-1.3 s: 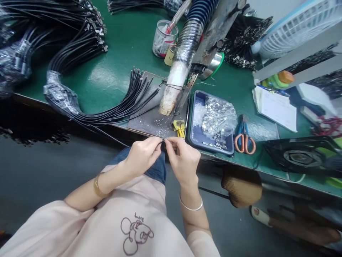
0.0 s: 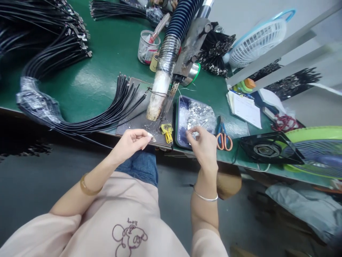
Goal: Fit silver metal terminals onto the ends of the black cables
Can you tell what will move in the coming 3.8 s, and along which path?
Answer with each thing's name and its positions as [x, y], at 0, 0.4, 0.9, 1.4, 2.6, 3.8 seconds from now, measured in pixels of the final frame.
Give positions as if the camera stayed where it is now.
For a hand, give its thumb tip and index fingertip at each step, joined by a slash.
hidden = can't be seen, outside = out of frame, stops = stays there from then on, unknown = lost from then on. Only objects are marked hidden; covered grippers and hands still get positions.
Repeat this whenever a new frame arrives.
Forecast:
single black cable: [99, 143] [101, 143] [107, 143] [109, 143] [110, 144] [108, 141]
silver metal terminal: [189, 131] [189, 128] [163, 137] [163, 137] [163, 140] [162, 146]
left hand: [155, 139]/[147, 145] [157, 141]/[151, 147] [155, 140]/[153, 147] [154, 142]/[154, 149] [154, 143]/[154, 150] [157, 147]/[158, 152]
right hand: [186, 129]/[188, 135] [192, 130]/[190, 132] [164, 138]/[160, 143] [165, 138]/[161, 146] [165, 140]/[162, 147] [163, 140]/[166, 153]

